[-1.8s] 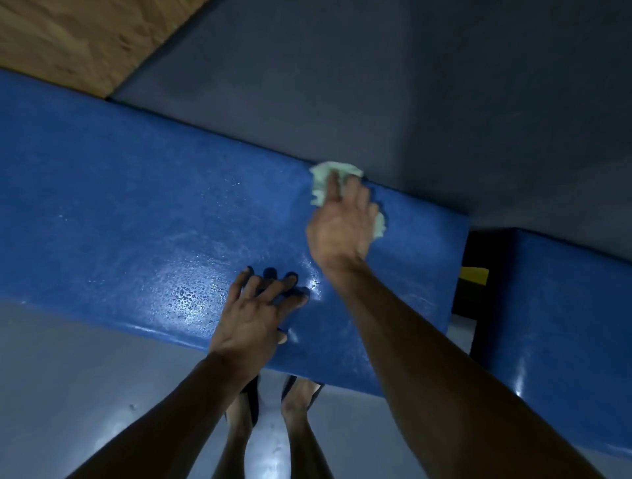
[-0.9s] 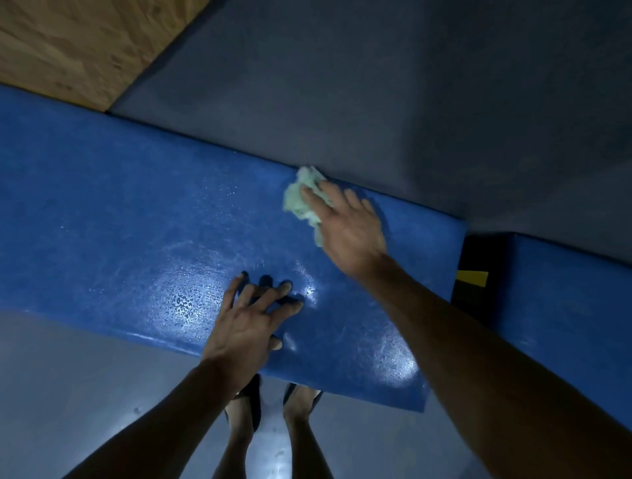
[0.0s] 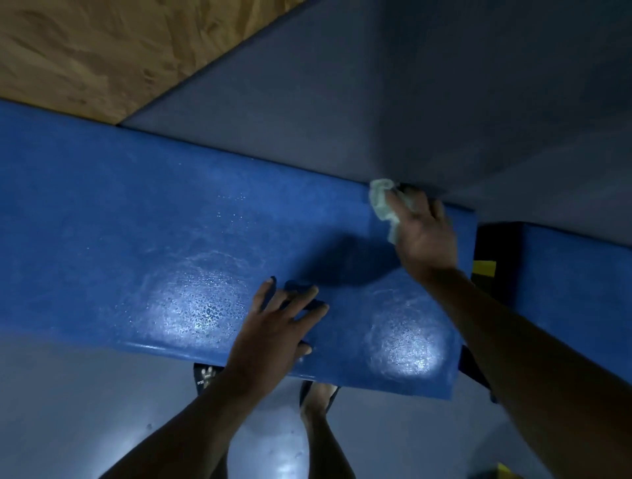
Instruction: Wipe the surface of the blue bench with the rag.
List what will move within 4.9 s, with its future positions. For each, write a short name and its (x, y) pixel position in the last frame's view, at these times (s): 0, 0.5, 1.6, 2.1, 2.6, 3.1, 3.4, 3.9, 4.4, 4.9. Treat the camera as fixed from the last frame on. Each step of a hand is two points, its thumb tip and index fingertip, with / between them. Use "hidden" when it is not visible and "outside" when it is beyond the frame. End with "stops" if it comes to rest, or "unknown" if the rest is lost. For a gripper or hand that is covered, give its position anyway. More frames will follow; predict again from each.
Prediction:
light green rag: (387, 203) (287, 199) (267, 271) (295, 296) (369, 331) (407, 336) (313, 346) (308, 359) (395, 353) (374, 327)
left hand: (305, 355)/(320, 308) (222, 332)/(235, 267) (229, 321)/(240, 269) (230, 324)/(242, 267) (243, 312)/(249, 260) (240, 312)/(246, 259) (239, 314)/(246, 260) (238, 312)/(246, 259) (238, 313)/(247, 259) (167, 348)/(184, 299)
right hand: (400, 228)/(394, 195) (300, 235)/(292, 201) (248, 314)/(257, 278) (271, 352)/(289, 300) (333, 364)/(359, 322) (408, 368)/(408, 336) (309, 376)/(314, 345) (289, 390)/(301, 348) (384, 374)/(401, 342) (369, 361)/(376, 320)

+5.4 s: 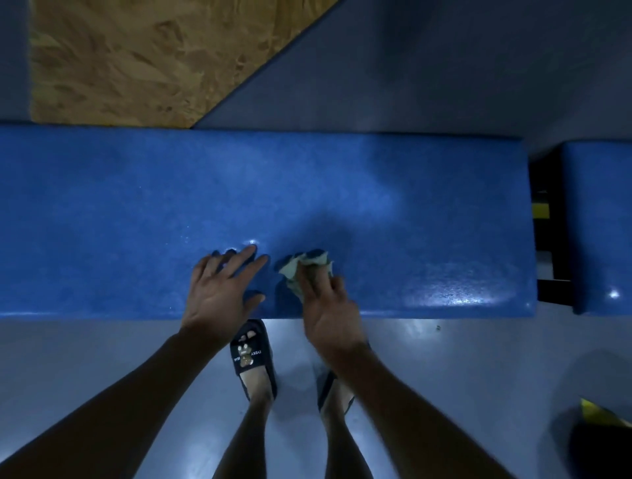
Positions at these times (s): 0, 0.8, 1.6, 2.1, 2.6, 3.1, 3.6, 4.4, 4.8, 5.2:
light green rag: (306, 271) (316, 272) (394, 238) (349, 212) (284, 206) (256, 179) (253, 139) (277, 150) (320, 137) (306, 143)
left hand: (260, 294)/(261, 255) (211, 253)/(224, 228) (209, 266)/(218, 228) (212, 266)/(220, 228) (215, 264)/(218, 214) (215, 269)/(219, 217) stops
right hand: (313, 306)/(304, 270) (325, 319)/(316, 271) (377, 266)/(398, 225) (348, 243)/(347, 204) (302, 232)/(288, 201) (272, 214)/(259, 174) (257, 161)/(256, 127) (298, 171)/(286, 148) (306, 168)/(320, 140) (329, 159)/(319, 133)

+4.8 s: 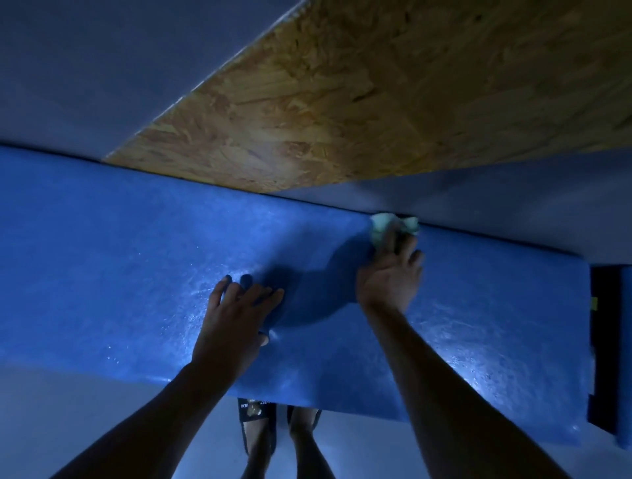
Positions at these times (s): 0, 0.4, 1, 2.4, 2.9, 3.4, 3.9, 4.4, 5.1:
light green rag: (393, 230) (377, 232) (270, 207) (208, 211) (216, 248) (250, 259) (306, 285) (329, 325) (352, 378)
left hand: (261, 349)/(276, 295) (262, 350)/(277, 295) (191, 303)/(195, 251) (193, 296)/(195, 247) (194, 296)/(195, 253) (194, 296)/(195, 250) (196, 296)/(197, 250) (197, 297)/(196, 253) (187, 345)/(199, 310)
right hand: (374, 260)/(390, 230) (401, 256)/(392, 224) (258, 232)/(273, 206) (225, 239)/(218, 205) (213, 286)/(219, 253) (232, 302)/(251, 262) (286, 327)/(310, 287) (330, 370)/(339, 326) (343, 431)/(360, 381)

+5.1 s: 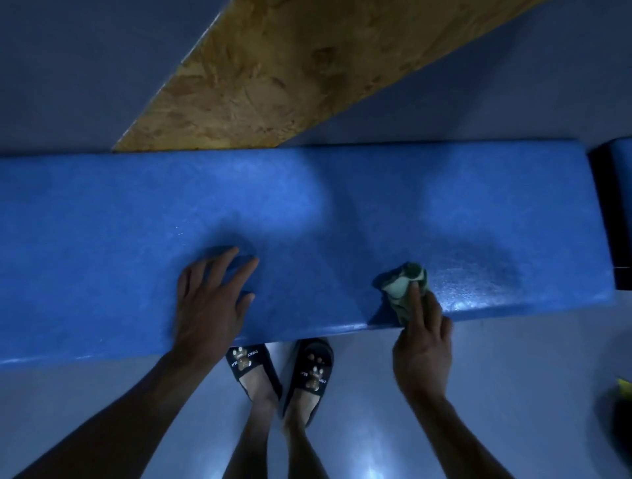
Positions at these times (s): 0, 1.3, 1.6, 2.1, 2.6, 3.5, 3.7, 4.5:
light green rag: (405, 288) (436, 274) (420, 277) (284, 304) (211, 322) (186, 303) (291, 287) (210, 260)
left hand: (247, 297)/(250, 260) (249, 303)/(255, 273) (225, 304)/(235, 273) (167, 329)/(164, 288) (160, 323)/(162, 288) (117, 327)/(120, 277) (116, 327)/(119, 278) (111, 308)/(115, 267)
right hand: (411, 336)/(414, 288) (440, 314)/(448, 277) (415, 312)/(422, 278) (305, 332)/(296, 295) (219, 357)/(218, 318) (202, 331)/(199, 291) (287, 320)/(304, 285) (201, 288)/(216, 259)

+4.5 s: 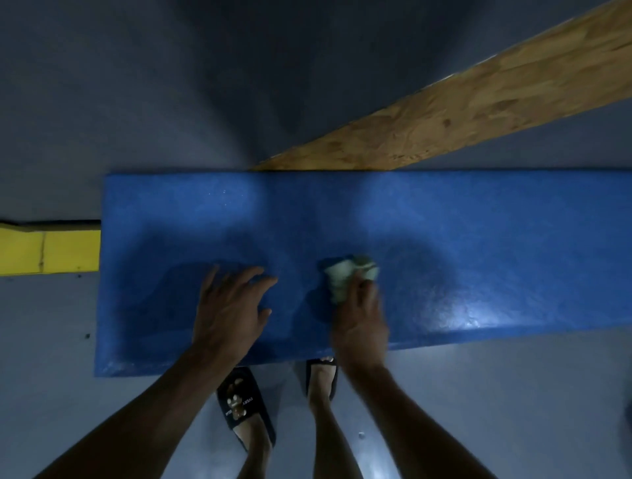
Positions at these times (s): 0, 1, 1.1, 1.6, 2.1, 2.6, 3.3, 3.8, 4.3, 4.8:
light green rag: (351, 276) (423, 227) (416, 222) (427, 198) (388, 190) (315, 189) (327, 214) (352, 183) (389, 181) (251, 191)
left hand: (263, 319)/(268, 281) (270, 299)/(274, 252) (270, 302)/(274, 253) (271, 302)/(273, 254) (269, 304)/(272, 256) (270, 305)/(273, 255) (269, 306)/(274, 256) (271, 309)/(274, 255) (269, 309)/(272, 257) (219, 296)/(216, 235)
right hand: (345, 302)/(354, 275) (425, 250)/(435, 217) (408, 249)/(424, 218) (427, 221)/(440, 189) (398, 209)/(395, 180) (331, 204)/(323, 175) (353, 230)/(336, 201) (357, 203)/(357, 189) (399, 193)/(403, 176) (272, 213)/(266, 189)

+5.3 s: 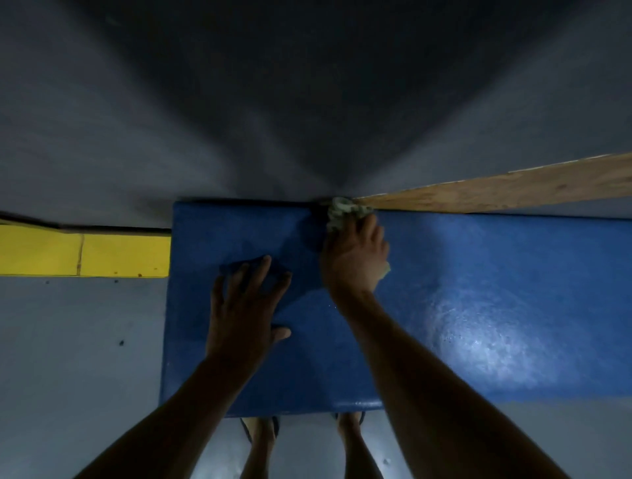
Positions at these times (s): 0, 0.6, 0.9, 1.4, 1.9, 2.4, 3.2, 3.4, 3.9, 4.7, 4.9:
light green rag: (347, 216) (376, 227) (315, 271) (301, 289) (378, 296) (421, 329) (386, 376) (332, 395) (338, 382) (217, 386) (306, 370)
left hand: (287, 340)/(281, 277) (284, 340)/(281, 277) (285, 340)/(280, 282) (290, 336)/(283, 280) (290, 328)/(287, 272) (272, 360)/(271, 326) (262, 389)/(266, 350) (263, 389)/(266, 351) (250, 393)/(255, 360) (165, 397)/(175, 358) (162, 390)/(174, 354)
right hand: (334, 245)/(349, 234) (371, 259)/(383, 234) (332, 293)/(335, 265) (298, 330)/(311, 290) (372, 333)/(390, 296) (431, 361)/(440, 324) (373, 411)/(395, 370) (344, 433)/(341, 388) (333, 411)/(350, 377) (211, 424)/(229, 377) (308, 402)/(319, 363)

